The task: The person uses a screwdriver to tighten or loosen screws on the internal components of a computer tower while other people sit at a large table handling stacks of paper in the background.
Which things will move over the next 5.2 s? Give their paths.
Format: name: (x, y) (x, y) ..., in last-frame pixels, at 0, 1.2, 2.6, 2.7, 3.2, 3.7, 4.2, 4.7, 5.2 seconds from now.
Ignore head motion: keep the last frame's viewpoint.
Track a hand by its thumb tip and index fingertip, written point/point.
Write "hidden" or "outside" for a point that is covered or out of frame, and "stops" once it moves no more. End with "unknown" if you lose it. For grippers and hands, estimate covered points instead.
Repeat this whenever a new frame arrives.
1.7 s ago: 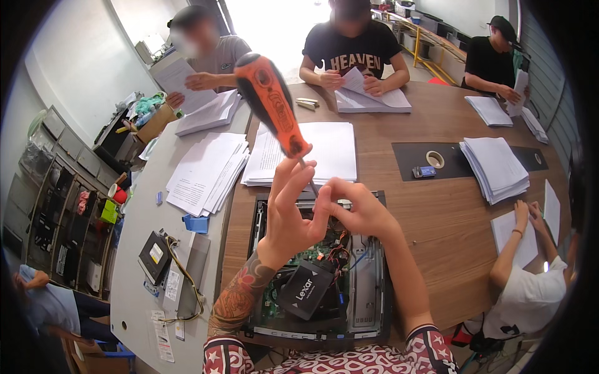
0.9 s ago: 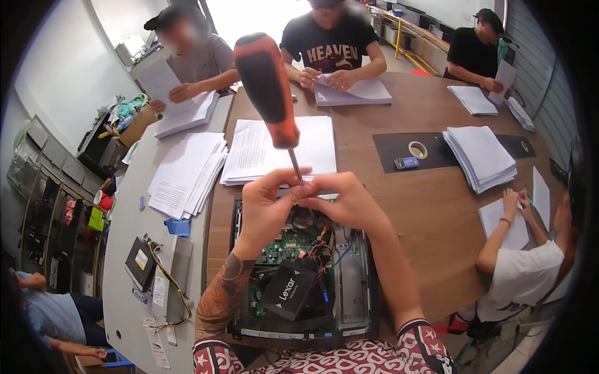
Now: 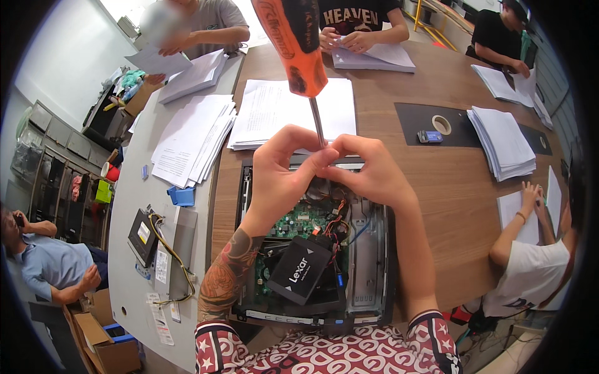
orange and black screwdriver: (307, 79) (357, 68) (329, 90) (338, 92) (338, 89) (343, 86) (348, 99) stops
left hand: (328, 153)/(324, 144) (339, 149)/(343, 144) (336, 156)/(344, 159) (340, 159)/(348, 162) (340, 157)/(349, 158) (342, 156)/(350, 158) (343, 163)/(351, 163) stops
right hand: (324, 173)/(324, 158) (348, 169)/(342, 149) outside outside outside/(308, 6) outside/(323, 7) outside/(336, 23) outside/(328, 8) outside/(326, 12)

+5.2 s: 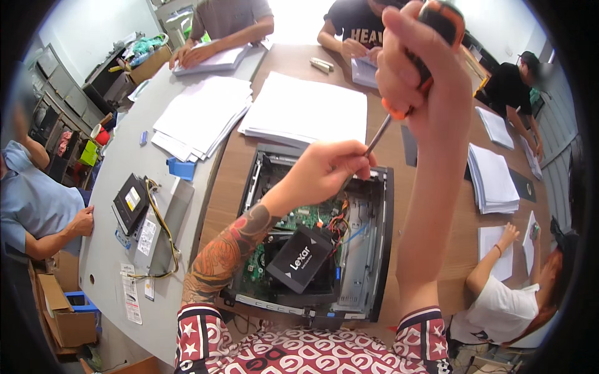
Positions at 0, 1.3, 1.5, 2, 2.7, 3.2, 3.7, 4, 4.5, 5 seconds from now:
orange and black screwdriver: (395, 109) (291, 90) (283, 87) (272, 88) (250, 61) (244, 102) (234, 109) (235, 100) (243, 114) (243, 128)
left hand: (363, 165)/(369, 166) (271, 157)/(273, 152) (270, 155)/(271, 150) (266, 156)/(266, 152) (259, 156)/(259, 154) (259, 157)/(265, 155) (255, 152)/(260, 153) stops
right hand: (401, 13)/(415, 43) outside/(288, 9) outside/(265, 12) outside/(239, 15) (180, 43)/(214, 60) (169, 28)/(193, 36) (163, 17)/(184, 29) (178, 15)/(189, 26) (187, 2)/(205, 12) (168, 22)/(181, 28)

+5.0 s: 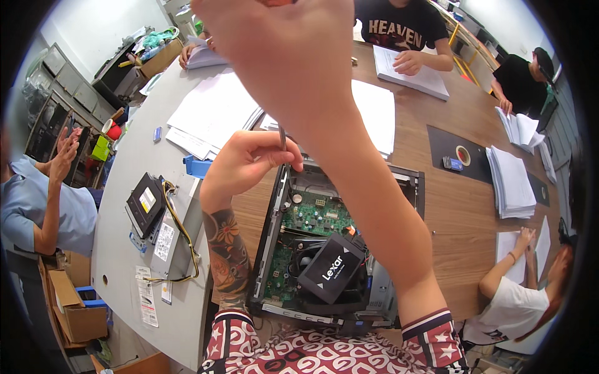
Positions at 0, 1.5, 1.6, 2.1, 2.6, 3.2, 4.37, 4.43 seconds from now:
orange and black screwdriver: (282, 133) (275, 125) (274, 112) (274, 13) (274, 28) (272, 30) (285, 61) (286, 61)
left hand: (285, 156)/(294, 157) (287, 155)/(292, 156) (288, 156)/(292, 157) (290, 157)/(295, 155) (292, 153)/(298, 151) (295, 157)/(298, 153) (292, 142)/(295, 137) (294, 142)/(296, 137)
right hand: (193, 0)/(210, 9) (180, 2)/(201, 17) (191, 3)/(209, 17) outside (202, 42)/(235, 51) (209, 67)/(235, 76) (291, 134)/(294, 128) (292, 134)/(295, 126)

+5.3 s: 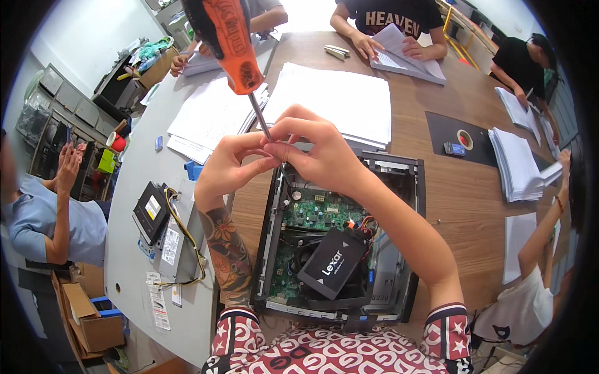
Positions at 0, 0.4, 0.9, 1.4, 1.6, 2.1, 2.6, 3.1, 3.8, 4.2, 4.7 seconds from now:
orange and black screwdriver: (243, 77) (234, 66) (222, 68) (240, 66) (230, 73) (242, 62) (231, 65) (222, 68) (225, 77) (224, 70) (232, 70)
right hand: (270, 151)/(270, 141) (268, 155)/(263, 143) (265, 155)/(258, 141) (271, 151)/(261, 138) (266, 154)/(258, 139) (269, 152)/(264, 137) (270, 153)/(259, 136) (269, 156)/(260, 139) (266, 161)/(260, 146) stops

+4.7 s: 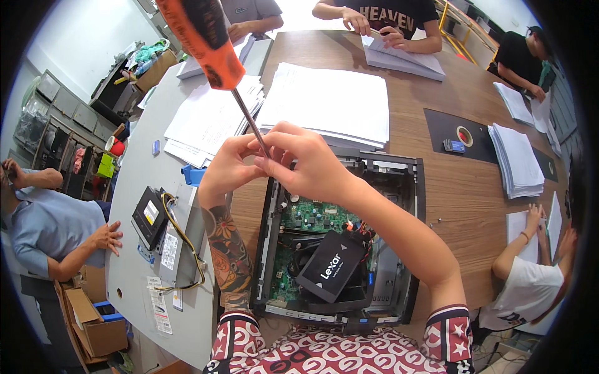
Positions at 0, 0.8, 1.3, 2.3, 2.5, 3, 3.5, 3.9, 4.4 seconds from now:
orange and black screwdriver: (225, 72) (219, 72) (208, 74) (220, 54) (225, 65) (203, 83) (201, 88) (208, 83) (224, 75)
left hand: (271, 171)/(278, 150) (271, 178)/(276, 158) (271, 178)/(276, 155) (272, 172)/(279, 148) (274, 173)/(277, 152) (271, 172)/(271, 158) (271, 173)/(269, 159) (272, 173)/(271, 161) (274, 165)/(275, 156)

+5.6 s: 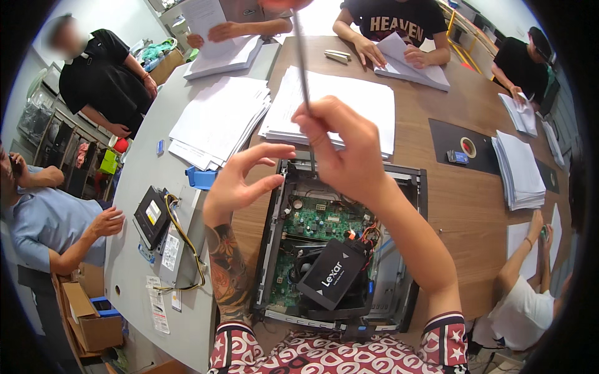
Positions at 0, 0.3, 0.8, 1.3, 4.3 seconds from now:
orange and black screwdriver: (300, 51) (334, 48) (341, 51) (336, 47) hidden
left hand: (284, 182)/(290, 147) (298, 197)/(300, 170) (301, 195)/(299, 183) (298, 193)/(295, 184) outside
right hand: (296, 127)/(299, 119) (309, 112)/(311, 111) (309, 112)/(310, 110) (302, 118)/(305, 115) unknown

